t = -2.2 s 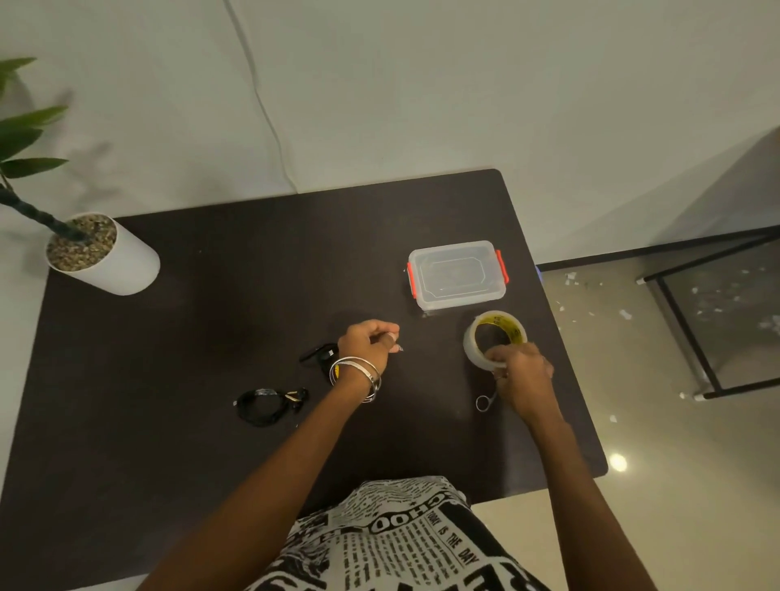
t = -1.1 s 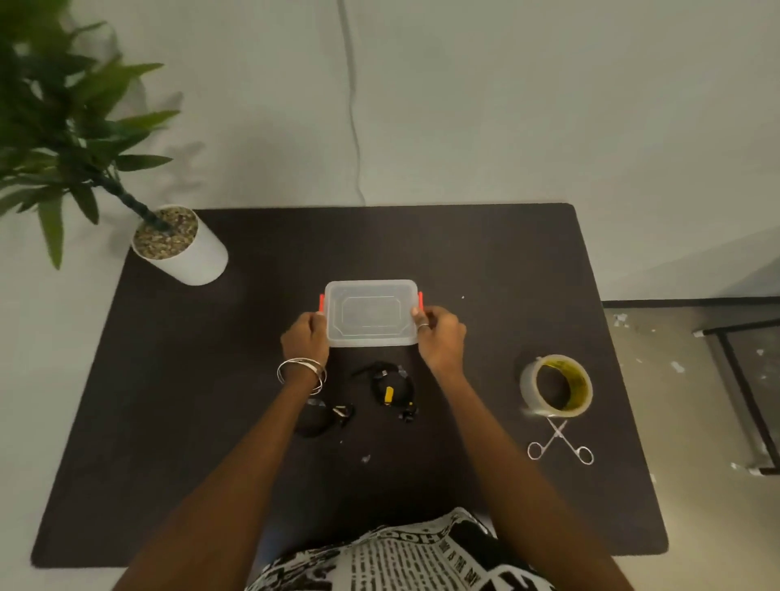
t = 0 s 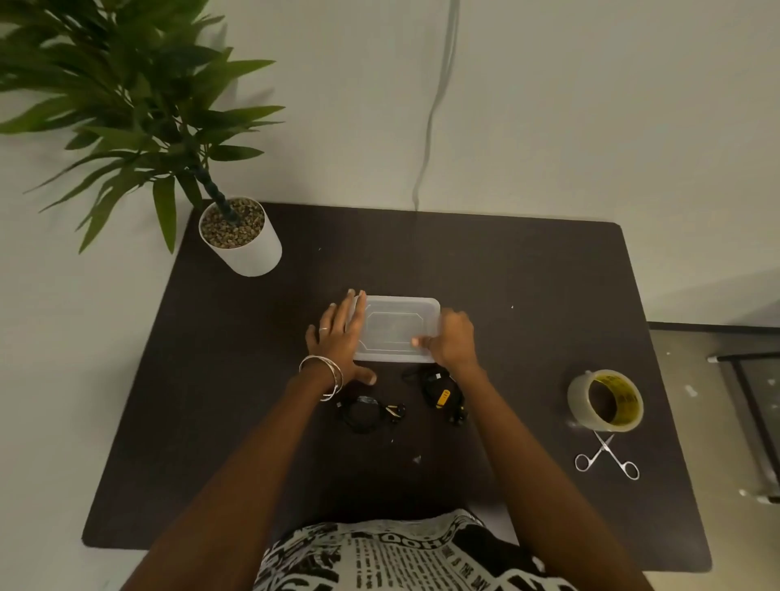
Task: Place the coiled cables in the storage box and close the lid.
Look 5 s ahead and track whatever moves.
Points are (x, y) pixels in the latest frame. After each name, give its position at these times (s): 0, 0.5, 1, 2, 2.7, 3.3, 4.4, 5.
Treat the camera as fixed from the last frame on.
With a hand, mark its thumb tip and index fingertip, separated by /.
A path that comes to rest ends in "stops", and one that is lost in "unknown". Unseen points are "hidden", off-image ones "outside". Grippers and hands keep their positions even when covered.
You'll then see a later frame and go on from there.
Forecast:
clear plastic lid: (395, 328) (396, 327) (408, 330) (513, 334) stops
coiled black cable with yellow tie: (440, 391) (440, 391) (440, 391) (440, 391) (441, 399) (424, 329) (409, 325) (408, 329)
coiled black cable with metal plugs: (364, 413) (364, 413) (364, 413) (364, 413) (368, 409) (365, 319) (378, 323) (375, 326)
left hand: (377, 379)/(361, 295) (376, 368)/(346, 281) (377, 362)/(336, 283) (338, 357)/(335, 362) (366, 396)/(360, 393) (362, 317)/(355, 318) (366, 316)/(361, 320) (370, 334)/(359, 328)
right hand: (407, 343)/(431, 322) (424, 333)/(442, 320) (445, 325)/(440, 329) (475, 378)/(476, 368) (458, 396)/(459, 390) (439, 320)/(428, 312) (424, 312)/(432, 318) (419, 343)/(421, 323)

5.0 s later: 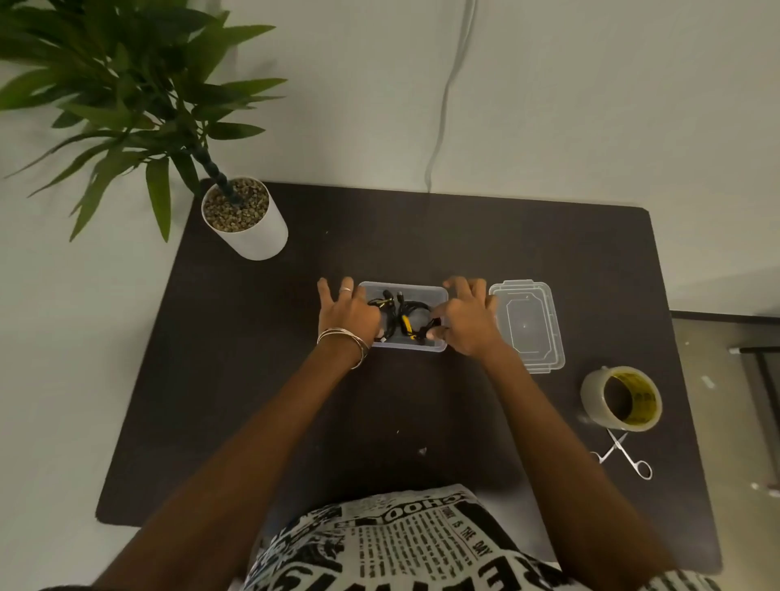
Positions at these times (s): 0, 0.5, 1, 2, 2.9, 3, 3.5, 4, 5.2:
clear plastic storage box with red latches: (403, 316) (403, 316) (403, 316) (403, 316) (394, 320) (395, 318) (400, 319) (401, 319) (406, 333)
clear plastic lid: (528, 325) (528, 325) (528, 325) (499, 296) (397, 315) (397, 314) (400, 316) (401, 316) (406, 330)
coiled black cable with yellow tie: (417, 320) (414, 320) (432, 327) hidden (412, 320) (412, 320) (414, 320) (414, 321) (420, 336)
left hand: (377, 324)/(366, 317) (377, 334)/(361, 315) (425, 310)/(430, 307) (436, 257)/(458, 284) (355, 314)/(347, 313) (356, 316)/(349, 318) (362, 321)/(351, 310) (356, 315)/(356, 321) (357, 338)/(347, 331)
right hand: (428, 334)/(430, 313) (422, 336)/(430, 322) (530, 326)/(526, 319) (544, 324)/(530, 301) (441, 321)/(441, 319) (442, 318)/(440, 316) (438, 322)/(454, 313) (438, 323)/(442, 331) (448, 338)/(453, 338)

